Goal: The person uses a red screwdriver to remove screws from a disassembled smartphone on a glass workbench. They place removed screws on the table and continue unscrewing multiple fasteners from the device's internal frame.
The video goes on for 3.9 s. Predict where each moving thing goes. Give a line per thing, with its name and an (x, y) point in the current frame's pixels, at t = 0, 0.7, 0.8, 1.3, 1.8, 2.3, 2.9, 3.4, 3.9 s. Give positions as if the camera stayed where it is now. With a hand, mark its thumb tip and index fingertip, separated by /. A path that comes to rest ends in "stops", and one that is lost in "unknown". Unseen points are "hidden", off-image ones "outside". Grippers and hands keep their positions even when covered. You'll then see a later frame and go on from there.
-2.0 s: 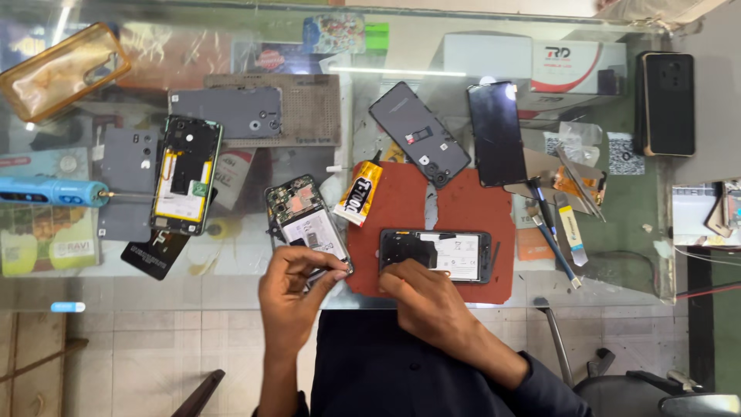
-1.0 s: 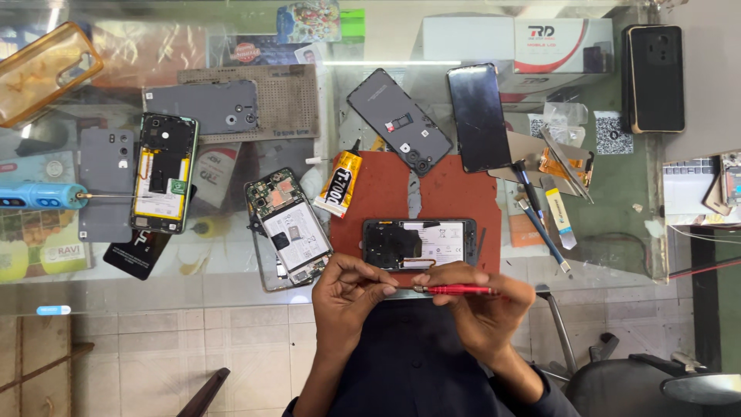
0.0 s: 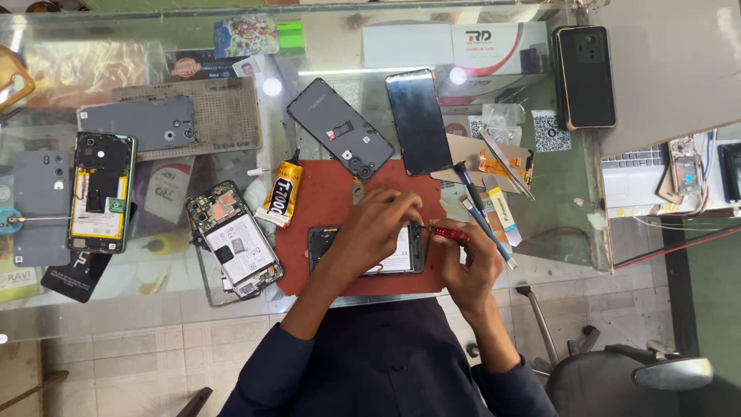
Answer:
red precision screwdriver: (448, 234) (456, 242) (464, 244) (485, 250) (468, 234) (428, 227) (397, 220) (385, 210) (383, 207)
left hand: (410, 218)/(415, 206) (414, 227)/(424, 209) (426, 230)/(432, 212) (383, 174)/(380, 156) (394, 119)/(394, 108) (346, 113)/(357, 106) (324, 109)/(332, 101) (300, 111)/(312, 95) (297, 112)/(288, 93)
right hand: (444, 232)/(462, 221) (456, 240)/(469, 229) (462, 242)/(477, 233) (483, 255)/(490, 238) (459, 243)/(474, 219) (413, 230)/(429, 209) (388, 227)/(399, 210) (371, 215)/(386, 195) (383, 209)/(384, 194)

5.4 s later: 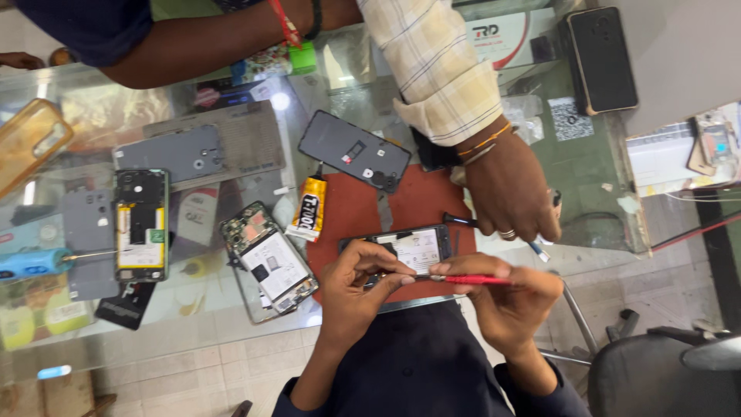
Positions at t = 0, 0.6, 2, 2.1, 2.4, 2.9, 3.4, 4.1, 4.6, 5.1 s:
red precision screwdriver: (470, 279) (495, 285) (455, 276) (462, 274) (453, 270) (458, 269) (463, 269) hidden hidden (513, 294)
left hand: (404, 274)/(390, 261) (429, 268)/(450, 248) (372, 205)/(369, 184) (352, 190)/(346, 166) (358, 166)/(352, 152) (374, 136)/(371, 130) (358, 126)/(365, 117) (366, 129)/(368, 127) (373, 145)/(370, 139) (423, 286)/(418, 273)
right hand: (466, 275)/(503, 266) (490, 283)/(515, 281) (463, 286)/(466, 277) (458, 279)/(470, 270) (460, 285)/(460, 277) (450, 286)/(464, 271) (458, 276)/(469, 262) (458, 287)/(457, 275) (476, 289)/(466, 275) (490, 297)/(535, 281)

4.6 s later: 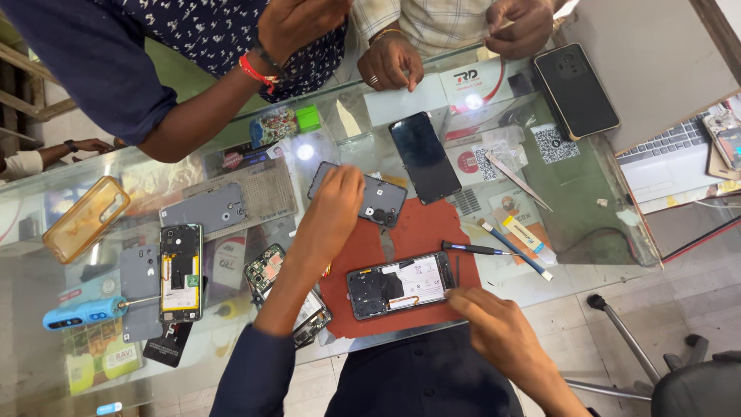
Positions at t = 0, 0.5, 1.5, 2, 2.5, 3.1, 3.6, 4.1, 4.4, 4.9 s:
red precision screwdriver: hidden (499, 316) (511, 329) (533, 310) (512, 290) (491, 289) (491, 285) hidden hidden hidden
left hand: (361, 190)/(358, 184) (419, 314)/(413, 302) (459, 326)/(444, 311) (474, 312)/(474, 294) (460, 277)/(483, 255) (457, 276)/(478, 257) (391, 223)/(388, 209) (415, 185)/(415, 175) (416, 185)/(416, 182) (427, 210)/(424, 206)
right hand: (471, 314)/(456, 300) (480, 320)/(517, 301) (522, 325)/(535, 314) (517, 312)/(554, 300) (502, 287)/(520, 281) (493, 294)/(499, 288) (482, 290)/(494, 272) (489, 291)/(498, 278) (501, 296)/(497, 286) (499, 294)/(500, 278)

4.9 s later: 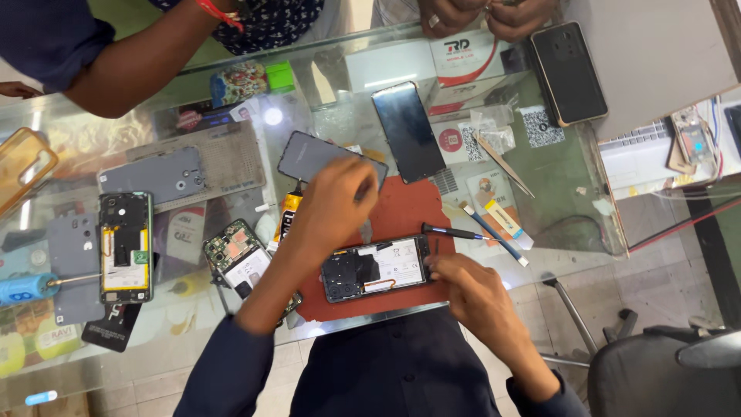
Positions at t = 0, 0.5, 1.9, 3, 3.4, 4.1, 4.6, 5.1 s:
red precision screwdriver: hidden (439, 267) (466, 321) (469, 318) (477, 284) (466, 281) (460, 281) (457, 280)
left hand: (372, 187)/(369, 183) (391, 295)/(392, 293) (398, 316)/(383, 299) (407, 311)/(394, 295) (437, 278)/(447, 256) (412, 271)/(443, 247) stops
right hand: (440, 277)/(441, 262) (442, 274)/(440, 263) (454, 322)/(492, 303) (462, 317)/(496, 307) (470, 281)/(496, 276) (459, 278)/(478, 268) (454, 279)/(470, 267) (452, 277)/(464, 267)

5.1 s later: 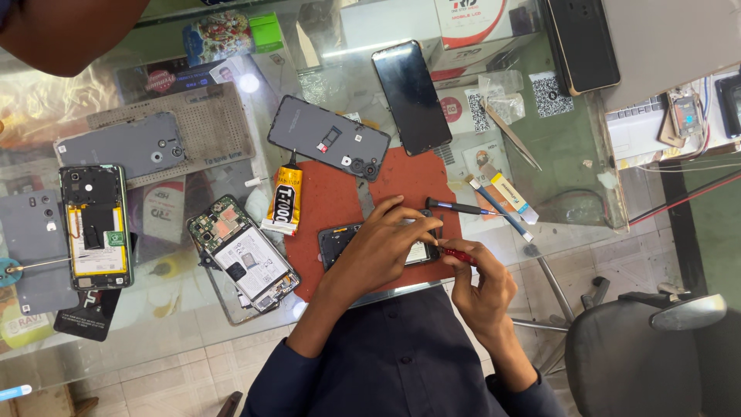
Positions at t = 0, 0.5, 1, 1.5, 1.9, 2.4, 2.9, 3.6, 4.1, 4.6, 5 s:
red precision screwdriver: (457, 254) (439, 249) (456, 249) (447, 248) (453, 244) (454, 245) (455, 245) (462, 261) (468, 275) (431, 299) (427, 313)
left hand: (411, 241)/(438, 216) (358, 177)/(358, 158) (348, 131)/(357, 113) (349, 112)/(356, 107) (349, 111)/(351, 109) (350, 117)/(352, 111) (324, 149)/(309, 138) (362, 292)/(352, 281) (372, 305)/(370, 281) (362, 294)/(364, 289) (365, 299)/(369, 297)
right hand: (451, 250)/(466, 240) (442, 258)/(446, 251) (440, 254)/(455, 244) (443, 257)/(454, 237) (451, 252)/(453, 236) (452, 256)/(449, 241) (446, 250)/(464, 228) (452, 259)/(450, 248) (448, 276)/(491, 268) (411, 304)/(454, 289) (414, 309)/(447, 306)

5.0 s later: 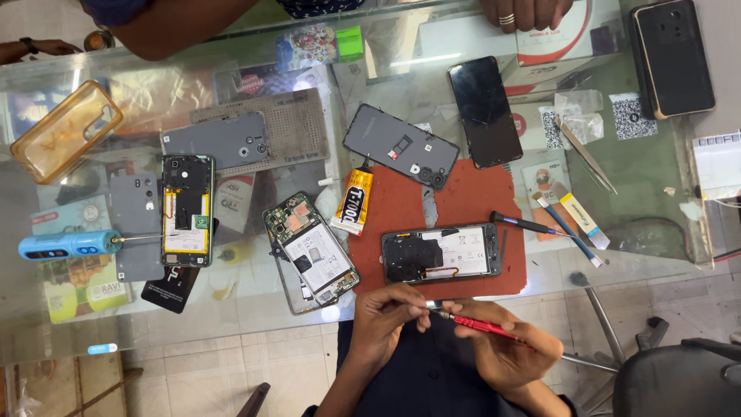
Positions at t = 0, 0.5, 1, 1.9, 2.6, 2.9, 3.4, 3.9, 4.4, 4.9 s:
red precision screwdriver: (480, 327) (467, 334) (471, 336) (553, 274) (562, 259) (563, 251) (558, 247) stops
left hand: (417, 305)/(421, 304) (414, 316)/(418, 313) (420, 319)/(423, 316) (476, 262)/(502, 254) (476, 244)/(491, 224) (484, 272)/(488, 249) (482, 270)/(483, 247) (489, 273)/(495, 246) stops
right hand: (466, 321)/(503, 322) (449, 337)/(471, 332) (459, 332)/(467, 329) (535, 270)/(576, 270) (540, 253)/(580, 254) (539, 247)/(580, 246) (531, 246)/(575, 237) stops

